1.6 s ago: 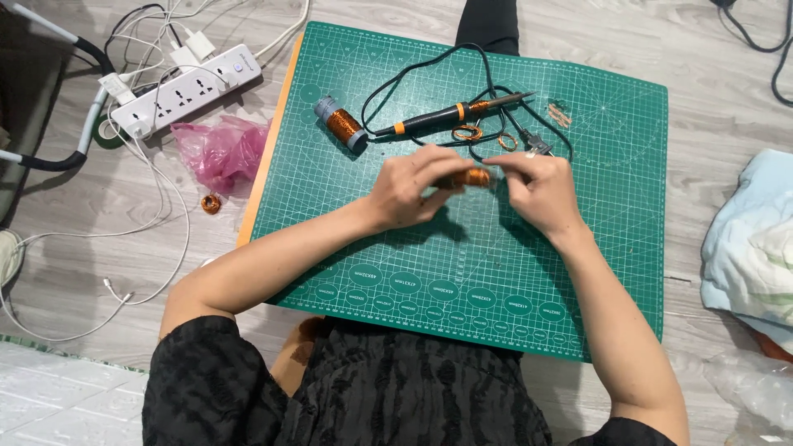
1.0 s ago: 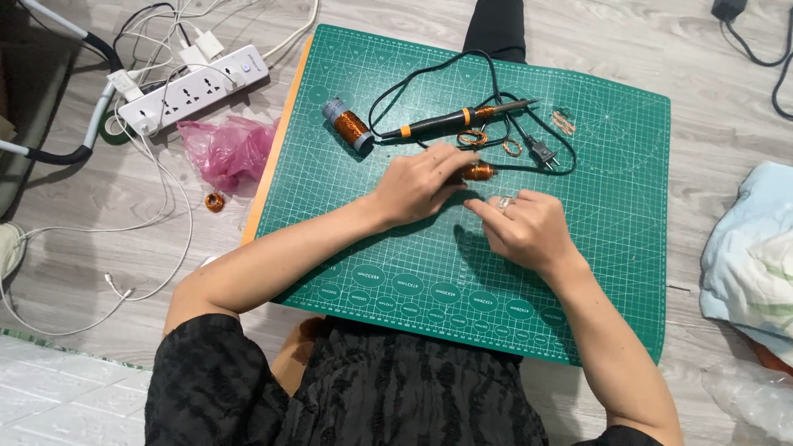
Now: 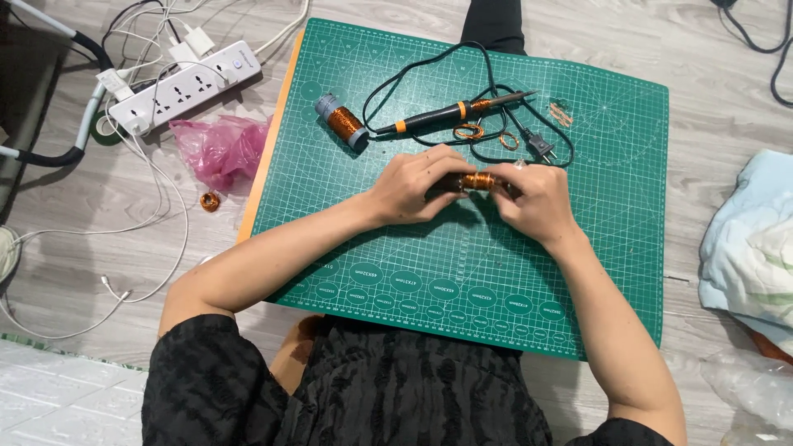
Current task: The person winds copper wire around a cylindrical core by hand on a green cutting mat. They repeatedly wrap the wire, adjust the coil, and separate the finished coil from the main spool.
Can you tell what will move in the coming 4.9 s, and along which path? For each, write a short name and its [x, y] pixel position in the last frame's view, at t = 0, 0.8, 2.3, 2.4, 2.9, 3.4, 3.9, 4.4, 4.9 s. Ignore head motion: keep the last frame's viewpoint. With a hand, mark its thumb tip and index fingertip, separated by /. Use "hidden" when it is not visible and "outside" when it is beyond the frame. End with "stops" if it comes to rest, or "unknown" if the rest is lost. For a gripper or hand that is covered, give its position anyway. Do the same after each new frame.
dark cylindrical core wound with copper wire: [468, 181] [474, 196] [444, 135] [445, 133] [415, 108] [380, 86] [413, 106] [443, 146] [450, 159]
left hand: [465, 192]/[471, 169] [470, 199]/[479, 185] [440, 139]/[456, 118] [439, 135]/[456, 116] [404, 98]/[427, 88] [375, 83]/[385, 67] [417, 117]/[424, 96] [440, 148]/[455, 129] [455, 168]/[463, 144]
right hand: [493, 183]/[488, 178] [496, 174]/[494, 180] [509, 163]/[501, 148] [516, 163]/[506, 148] [542, 145]/[532, 142] [595, 144]/[585, 136] [574, 146]/[581, 134] [470, 189]/[457, 177] [488, 191]/[463, 181]

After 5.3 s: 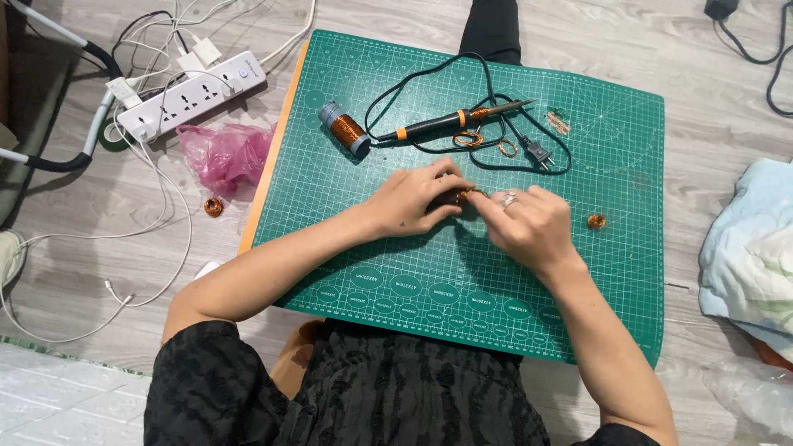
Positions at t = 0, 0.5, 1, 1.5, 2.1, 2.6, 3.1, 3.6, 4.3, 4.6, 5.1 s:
dark cylindrical core wound with copper wire: [454, 197] [473, 223] [455, 172] [466, 219] [459, 180] [460, 215] [465, 187] [459, 206] [463, 184] [461, 188] [456, 199]
small copper wire spool: [596, 222] [604, 217] [569, 224] [596, 224] [587, 192] [549, 182] [544, 181] [503, 191] hidden hidden hidden
left hand: [457, 207]/[468, 186] [467, 228]/[485, 211] [458, 185]/[461, 159] [464, 224]/[485, 202] [457, 190]/[465, 167] [457, 218]/[484, 186] [464, 199]/[472, 175] [464, 214]/[472, 194] [465, 198]/[470, 172] [459, 199]/[467, 177] [462, 206]/[469, 190]
right hand: [488, 195]/[476, 198] [500, 185]/[499, 184] [475, 200]/[470, 198] [493, 191]/[491, 195] [478, 197]/[474, 198] [481, 203]/[482, 204] [479, 202]/[468, 197] [478, 201]/[475, 206] [477, 199]/[479, 201] stops

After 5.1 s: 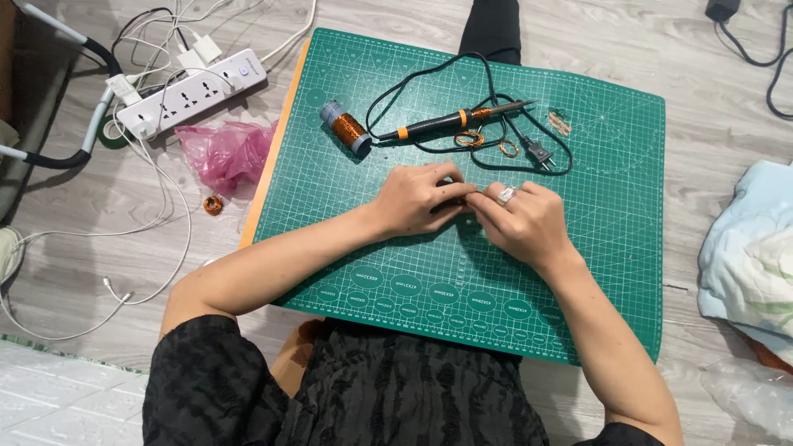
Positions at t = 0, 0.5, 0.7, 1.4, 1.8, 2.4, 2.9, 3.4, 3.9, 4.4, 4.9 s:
dark cylindrical core wound with copper wire: [456, 198] [464, 212] [463, 215] [465, 180] [469, 178] [469, 183] [471, 179] [474, 181] [471, 182] stops
small copper wire spool: hidden [522, 242] [518, 252] [509, 253] hidden hidden hidden hidden hidden hidden hidden
left hand: [462, 206]/[470, 190] [469, 224]/[477, 195] [471, 227]/[481, 201] [462, 203]/[472, 161] [458, 191]/[478, 160] [457, 191]/[466, 163] [455, 185]/[473, 157] [456, 181]/[481, 161] [453, 183]/[478, 162] [451, 189]/[475, 164] [455, 192]/[472, 165]
right hand: [477, 195]/[477, 199] [488, 191]/[489, 189] [482, 200]/[482, 194] [486, 184]/[482, 183] [479, 190]/[477, 189] [471, 195]/[472, 196] stops

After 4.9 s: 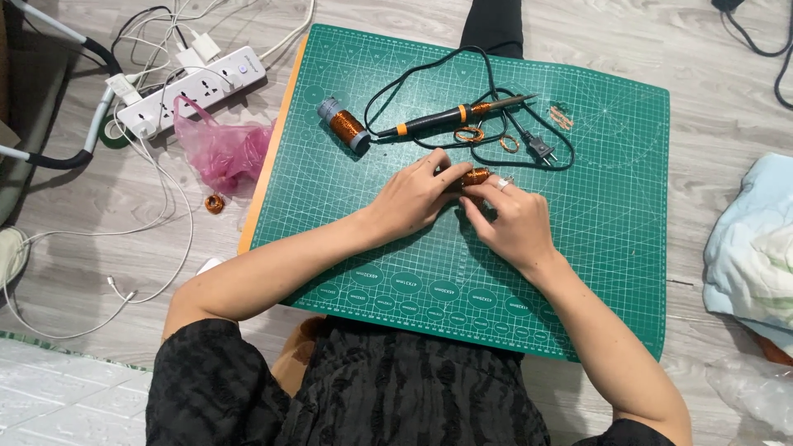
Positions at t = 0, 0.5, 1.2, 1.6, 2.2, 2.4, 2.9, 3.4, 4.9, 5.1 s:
dark cylindrical core wound with copper wire: [466, 178] [465, 178] [465, 180] [470, 200] [474, 222] [473, 234] [475, 238] [454, 165] [471, 209] [466, 187]
left hand: [454, 191]/[471, 164] [454, 191]/[468, 165] [463, 192]/[466, 172] [469, 207]/[473, 192] [474, 230]/[489, 203] [474, 243]/[484, 220] [475, 246]/[483, 225] [464, 180]/[465, 148] [474, 218]/[484, 193] [473, 196]/[477, 174]
right hand: [467, 193]/[469, 192] [464, 196]/[468, 195] [474, 191]/[466, 191] [502, 176]/[492, 186] [499, 185]/[486, 185] [499, 189]/[482, 188] [484, 194]/[471, 186] [474, 200]/[462, 199] [493, 184]/[489, 182] [486, 191]/[487, 200]

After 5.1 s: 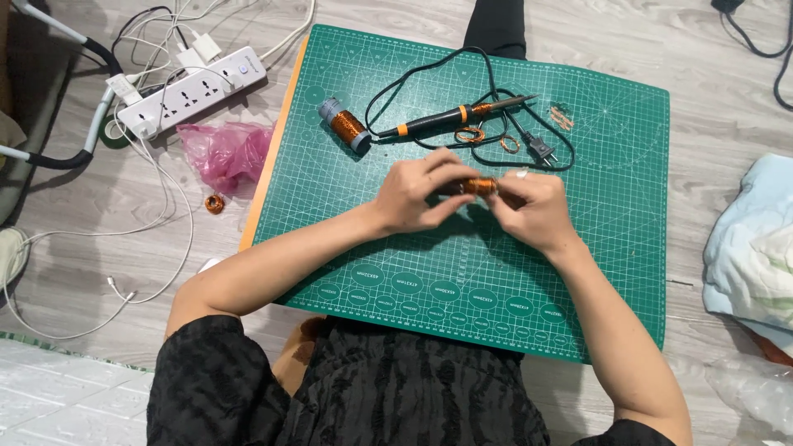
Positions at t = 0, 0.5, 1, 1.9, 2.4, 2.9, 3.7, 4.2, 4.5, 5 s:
dark cylindrical core wound with copper wire: [466, 187] [465, 201] [464, 183] [436, 132] [458, 178] [473, 219] [450, 166] [460, 198] [470, 208] [467, 188]
left hand: [472, 196]/[477, 173] [470, 211]/[474, 192] [469, 193]/[478, 172] [429, 126]/[440, 125] [463, 187]/[466, 166] [474, 228]/[480, 207] [461, 173]/[463, 153] [463, 212]/[471, 187] [459, 217]/[484, 174] [471, 201]/[474, 174]
right hand: [486, 191]/[487, 200] [486, 187]/[489, 196] [487, 190]/[484, 198] [480, 190]/[466, 192] [486, 203]/[463, 202] [505, 183]/[496, 191] [473, 190]/[466, 191] [484, 196]/[480, 197] [488, 184]/[489, 190] [480, 191]/[472, 199]

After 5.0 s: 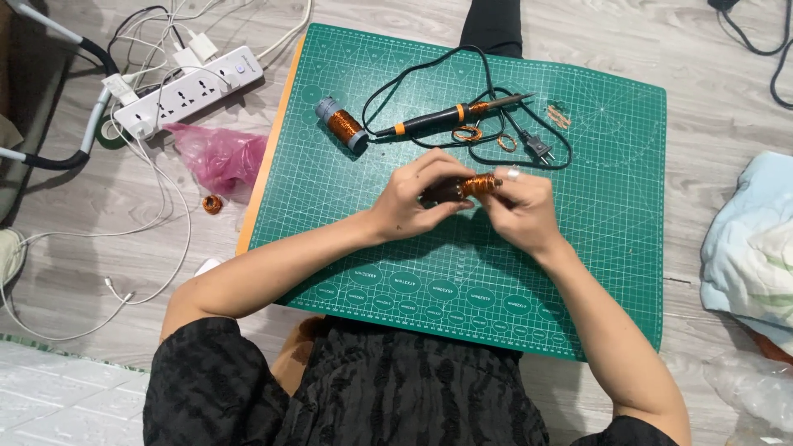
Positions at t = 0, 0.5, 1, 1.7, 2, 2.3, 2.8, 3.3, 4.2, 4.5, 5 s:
dark cylindrical core wound with copper wire: [466, 187] [460, 179] [470, 217] [458, 199] [468, 217] [465, 204] [460, 184] [468, 211] [457, 179] [470, 213] [461, 176]
left hand: [470, 200]/[474, 173] [455, 190]/[463, 168] [457, 220]/[482, 196] [451, 206]/[465, 187] [459, 223]/[478, 196] [461, 211]/[469, 187] [456, 197]/[458, 174] [462, 212]/[465, 197] [451, 186]/[455, 163] [466, 212]/[472, 193] [458, 186]/[459, 158]
right hand: [479, 190]/[471, 198] [471, 196]/[468, 202] [486, 184]/[491, 194] [482, 196]/[477, 204] [479, 193]/[479, 201] [477, 202]/[470, 201] [475, 201]/[473, 203] [492, 180]/[489, 188] [475, 206]/[474, 205] [498, 185]/[498, 187] [472, 198]/[471, 204]

